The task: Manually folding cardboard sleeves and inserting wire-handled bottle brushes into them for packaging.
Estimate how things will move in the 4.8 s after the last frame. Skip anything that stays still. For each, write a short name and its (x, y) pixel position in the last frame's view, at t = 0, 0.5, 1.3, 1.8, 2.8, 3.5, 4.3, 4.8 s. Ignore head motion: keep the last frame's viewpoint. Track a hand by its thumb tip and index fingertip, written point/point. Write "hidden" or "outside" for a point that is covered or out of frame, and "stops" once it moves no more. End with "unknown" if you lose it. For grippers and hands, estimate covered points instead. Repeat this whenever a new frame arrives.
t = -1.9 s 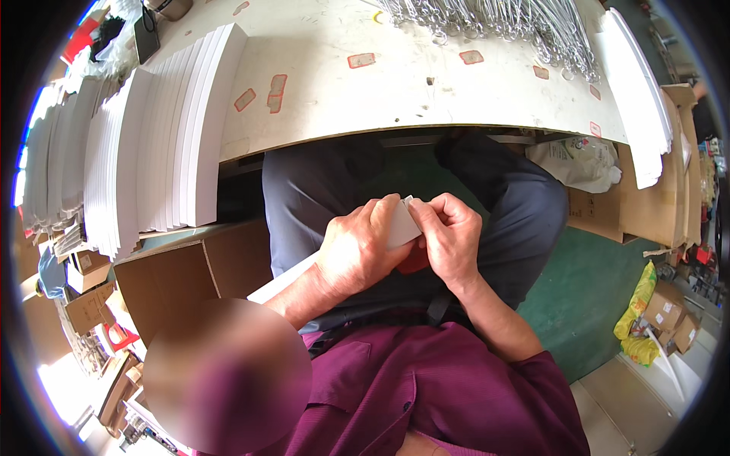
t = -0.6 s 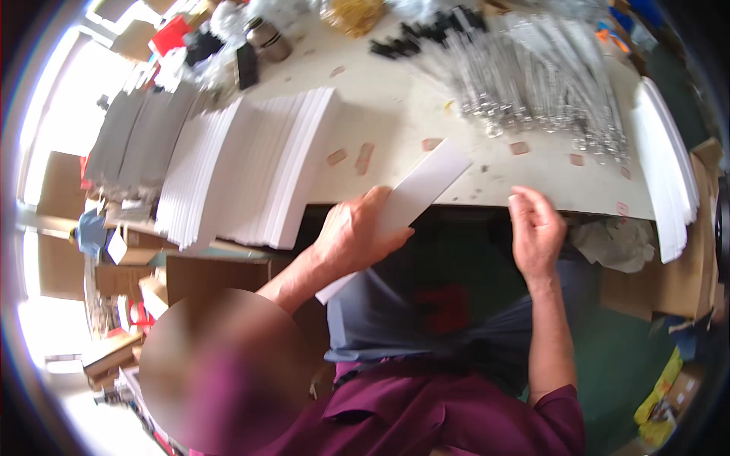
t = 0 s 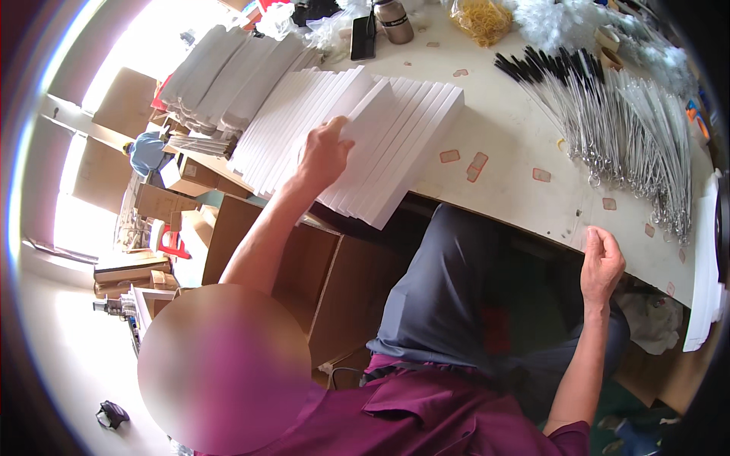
white cardboard sleeve: hidden hidden (699, 259) (680, 197) (551, 211) (545, 215) (555, 224) (541, 219)
left hand: (351, 140)/(345, 119) (418, 146)/(421, 116) (515, 187)/(522, 166) (517, 194)/(529, 175) (567, 245)/(596, 218) (562, 251)/(592, 226) (569, 260)/(595, 234) (566, 262)/(587, 236)
right hand: (594, 231)/(592, 230) (618, 242)/(618, 240) (690, 316)/(703, 310) (670, 290)/(685, 281) (601, 272)/(621, 259) (615, 266)/(602, 262) (596, 280)/(617, 249) (583, 271)/(601, 234)

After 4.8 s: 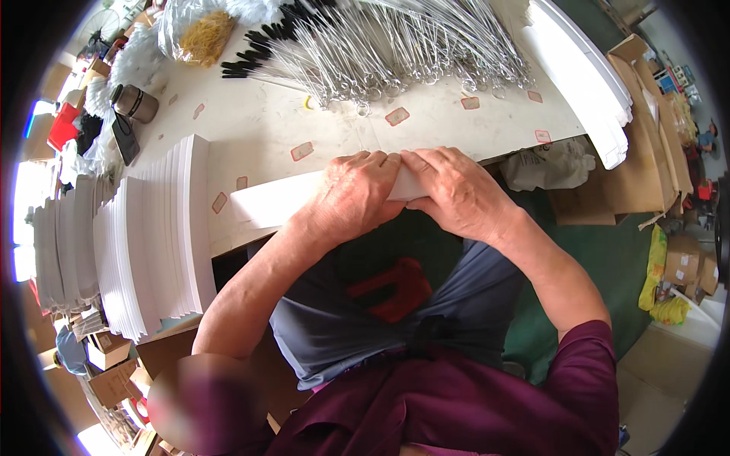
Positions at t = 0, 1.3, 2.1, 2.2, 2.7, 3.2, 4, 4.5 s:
white cardboard sleeve: (331, 192) (345, 166) (362, 157) (367, 157) (348, 199) (360, 239) (346, 283) (341, 296)
left hand: (391, 206)/(394, 165) (353, 181)/(342, 151) (297, 204)/(280, 165) (290, 205)/(273, 167) (311, 241)/(306, 203) (371, 252)/(355, 209) (387, 265)/(382, 222) (389, 269)/(381, 225)
right hand: (416, 200)/(405, 155) (419, 163)/(402, 132) (411, 158)/(412, 117) (419, 152)/(424, 111) (386, 196)/(380, 183) (419, 222)/(431, 193) (395, 252)/(394, 249) (397, 255)/(396, 234)

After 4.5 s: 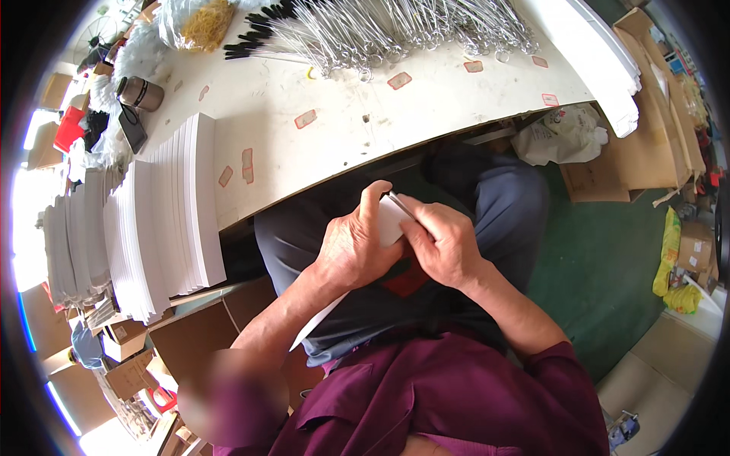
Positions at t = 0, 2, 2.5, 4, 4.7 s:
white cardboard sleeve: (348, 264) (331, 260) (342, 194) (282, 125) (282, 125)
left hand: (398, 237)/(387, 190) (392, 238)/(382, 197) (357, 213)/(351, 165) (331, 78)/(324, 80) (330, 86)/(324, 83)
right hand: (405, 220)/(403, 198) (387, 229)/(392, 196) (457, 161)/(457, 137) (381, 119)/(387, 113) (389, 115)/(392, 114)

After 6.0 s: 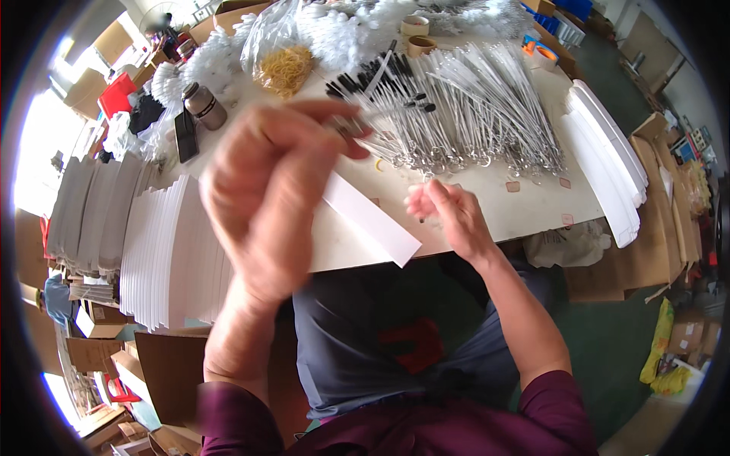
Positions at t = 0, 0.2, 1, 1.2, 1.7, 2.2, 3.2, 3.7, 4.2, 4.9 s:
bunch of black-bristled wire brushes: (386, 112) (476, 193) (523, 225) (555, 201) (551, 151) (568, 157) (515, 166) (468, 241) (453, 264) (442, 267)
bunch of white-bristled wire brushes: hidden hidden hidden hidden hidden hidden (510, 208) (463, 284) (436, 280) (432, 297)
left hand: (313, 142)/(323, 151) (448, 271)/(452, 268) (467, 335)/(481, 321) (482, 297)/(492, 283) (516, 174)/(514, 170) (527, 169)/(519, 172) (464, 233)/(462, 246) (404, 191)/(408, 209) (420, 213)/(420, 228) (411, 225)/(406, 234)
right hand: (428, 185)/(413, 193) (494, 185)/(434, 192) (526, 199)/(508, 197) (551, 178)/(540, 183) (546, 149)/(548, 162) (556, 153)/(552, 164) (521, 167)/(508, 164) (473, 247)/(454, 266) (452, 275)/(431, 289) (441, 275)/(425, 293)

